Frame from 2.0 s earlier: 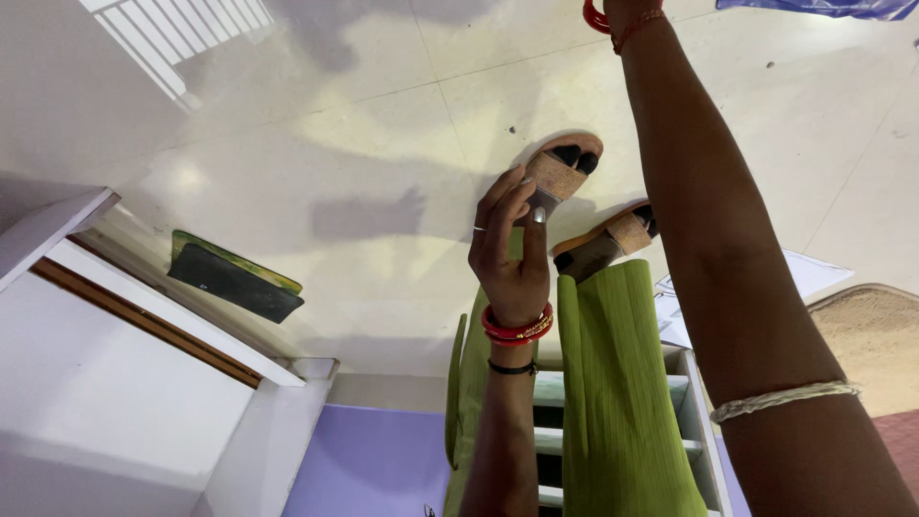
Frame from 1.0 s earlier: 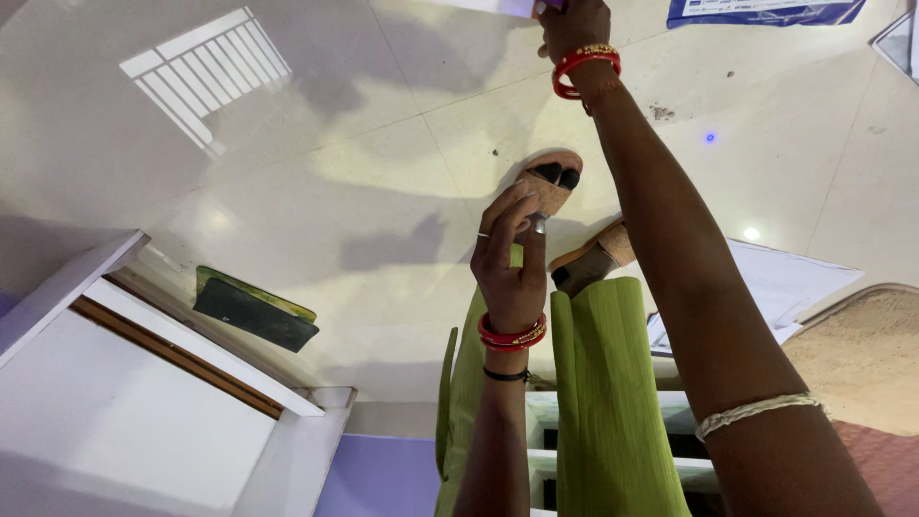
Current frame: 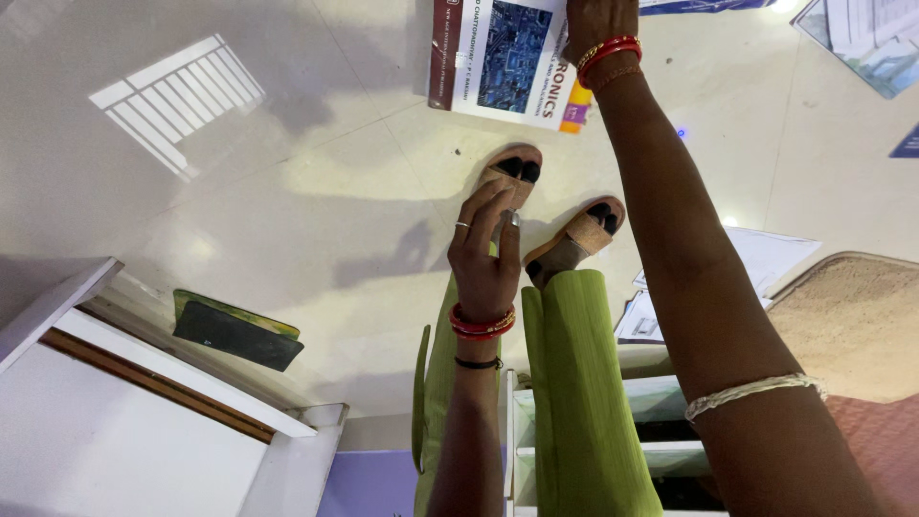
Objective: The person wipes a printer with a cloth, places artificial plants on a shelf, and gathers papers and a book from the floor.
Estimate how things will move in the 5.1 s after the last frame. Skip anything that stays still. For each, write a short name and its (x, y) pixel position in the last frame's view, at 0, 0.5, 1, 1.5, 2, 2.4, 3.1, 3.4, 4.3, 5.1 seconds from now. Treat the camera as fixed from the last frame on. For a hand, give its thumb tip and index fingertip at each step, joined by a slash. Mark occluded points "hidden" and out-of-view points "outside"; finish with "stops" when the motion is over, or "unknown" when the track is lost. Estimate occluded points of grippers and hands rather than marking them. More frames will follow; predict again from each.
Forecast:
Electronics textbook: (510, 55) (501, 111) (648, 357) outside hidden hidden hidden hidden hidden hidden
left hand: (505, 218)/(509, 190) (537, 231)/(526, 204) (611, 416)/(588, 360) outside unknown
right hand: (583, 29)/(586, 9) (554, 169)/(572, 138) outside unknown

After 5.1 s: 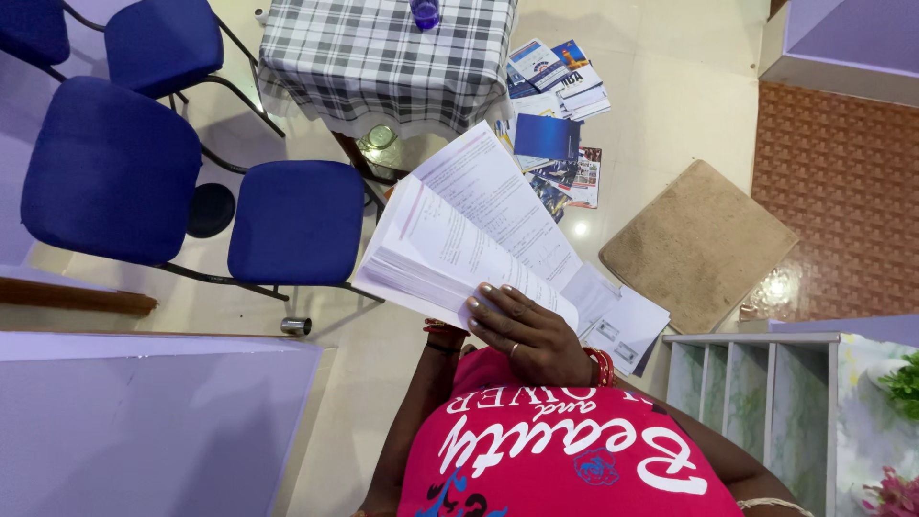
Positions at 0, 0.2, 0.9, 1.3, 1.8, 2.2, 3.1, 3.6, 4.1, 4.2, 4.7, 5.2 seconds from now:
Electronics textbook: (467, 237) (460, 239) (508, 273) (549, 319) (617, 425) (649, 443) (717, 323) (792, 366) (871, 503) outside outside outside
left hand: (439, 271)/(462, 254) (439, 274)/(460, 259) (469, 291)/(486, 280) (515, 330)/(527, 313) (554, 403)/(566, 380) (576, 415)/(588, 387) (610, 340)/(632, 313) (654, 337)/(690, 318) (759, 436)/(801, 415) (794, 460)/(825, 434) (750, 464)/(749, 447) (718, 482)/(721, 454)
right hand: (503, 334)/(471, 316) (499, 352)/(469, 336) (517, 371)/(500, 358) (565, 437)/(547, 424) outside outside (656, 444)/(660, 422) (773, 450)/(833, 454) outside/(799, 512) outside outside outside

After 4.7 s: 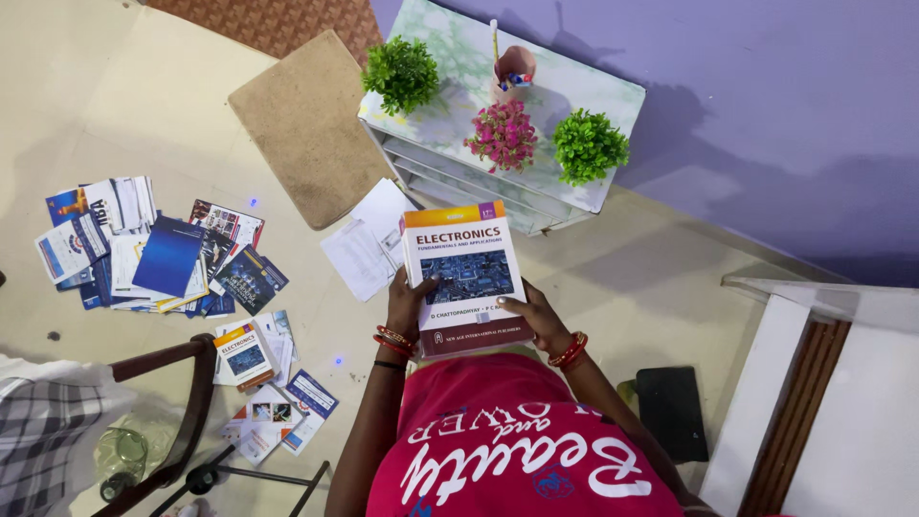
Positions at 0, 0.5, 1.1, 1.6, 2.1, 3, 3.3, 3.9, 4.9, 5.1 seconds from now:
Electronics textbook: (465, 277) (515, 236) (525, 218) (527, 213) (533, 191) stops
left hand: (436, 281)/(429, 267) (492, 250)/(475, 232) (516, 238)/(502, 220) (507, 236)/(499, 214) (486, 260)/(488, 253) (383, 317)/(379, 298) (316, 343)/(311, 322) (271, 321)/(270, 305) (262, 324)/(268, 318) (281, 322)/(283, 319)
right hand: (500, 303)/(495, 282) (538, 256)/(538, 244) (551, 215)/(561, 207) (534, 217)/(526, 214) (528, 232)/(528, 228) (393, 307)/(388, 294) (321, 346)/(315, 329) (285, 318)/(273, 305) (271, 305)/(258, 299) (265, 310)/(255, 302)

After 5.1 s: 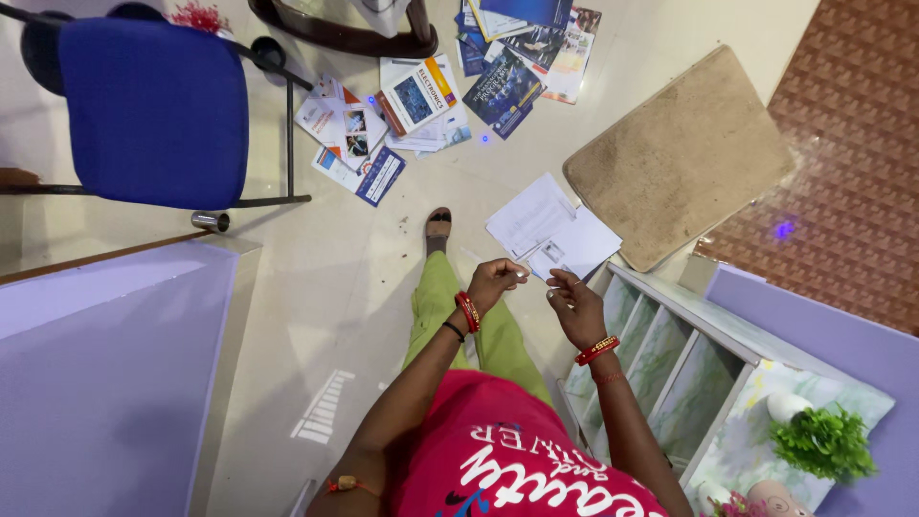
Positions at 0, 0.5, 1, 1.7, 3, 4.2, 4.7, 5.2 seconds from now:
printed sheets with gray border: (528, 217) (528, 217) (528, 217) (527, 224) (475, 214) (492, 223) stops
stack of ID photocopy sheets and blue brochure: (577, 246) (577, 246) (577, 246) (577, 246) (577, 246) (551, 270) (544, 263) (537, 256)
left hand: (520, 275)/(523, 274) (487, 245)/(492, 241) (508, 237)/(512, 226) (518, 250)/(524, 244) (487, 239)/(486, 242) (500, 249)/(499, 249) stops
right hand: (551, 293)/(554, 271) (488, 243)/(489, 222) (517, 225)/(521, 213) (556, 217)/(571, 208) (503, 256)/(503, 254) (557, 280)/(579, 290) unknown

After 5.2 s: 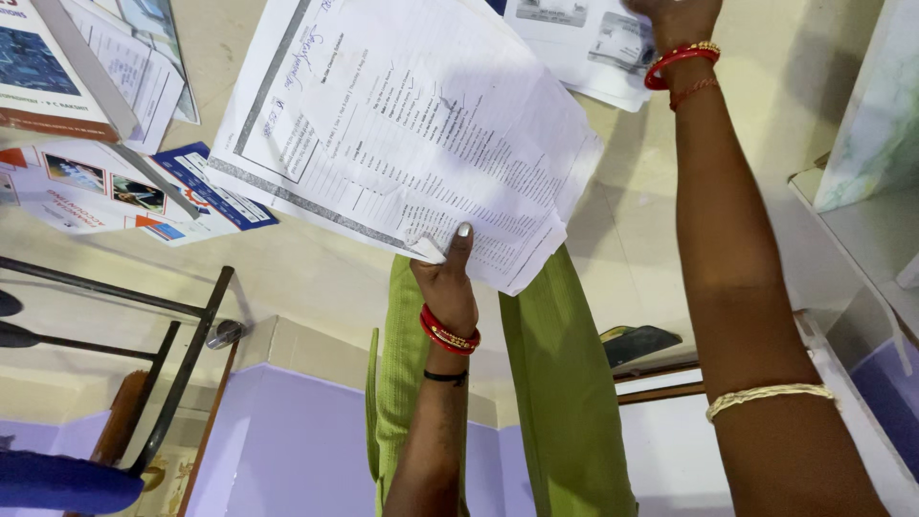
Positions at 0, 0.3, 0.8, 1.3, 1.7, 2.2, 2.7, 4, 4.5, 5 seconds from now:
printed sheets with gray border: (408, 132) (381, 136) (289, 288) outside hidden hidden hidden hidden outside outside
stack of ID photocopy sheets and blue brochure: (589, 40) (596, 45) (749, 115) outside hidden hidden hidden outside outside outside
left hand: (463, 231)/(466, 229) (435, 236)/(430, 223) (333, 363)/(325, 339) outside unknown
right hand: outside (623, 36)/(671, 16) (701, 200)/(741, 156) outside unknown

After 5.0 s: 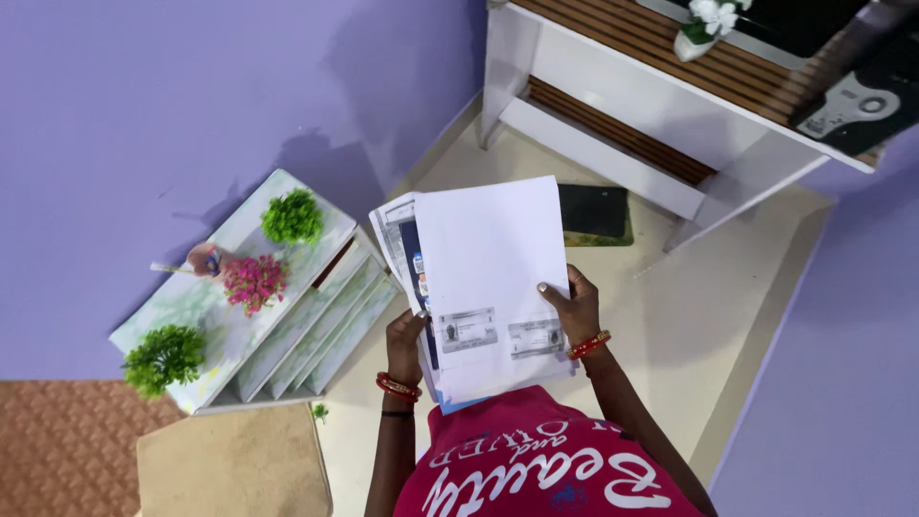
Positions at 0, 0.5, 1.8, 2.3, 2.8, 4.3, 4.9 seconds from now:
printed sheets with gray border: (391, 230) (489, 224) (589, 115) (611, 17) (594, 14) outside (731, 3)
stack of ID photocopy sheets and blue brochure: (488, 290) (568, 316) (690, 207) (667, 122) (672, 99) (691, 110) (700, 116)
left hand: (422, 312)/(435, 309) (489, 304)/(502, 299) (598, 186)/(603, 172) (585, 103)/(590, 97) (584, 104)/(580, 91) (614, 101)/(627, 102) (627, 109)/(640, 115)
right hand: (539, 285)/(545, 269) (611, 330)/(618, 320) (712, 241)/(718, 233) (684, 156)/(691, 153) (694, 127)/(702, 122) (757, 135)/(755, 129) (793, 122)/(786, 119)

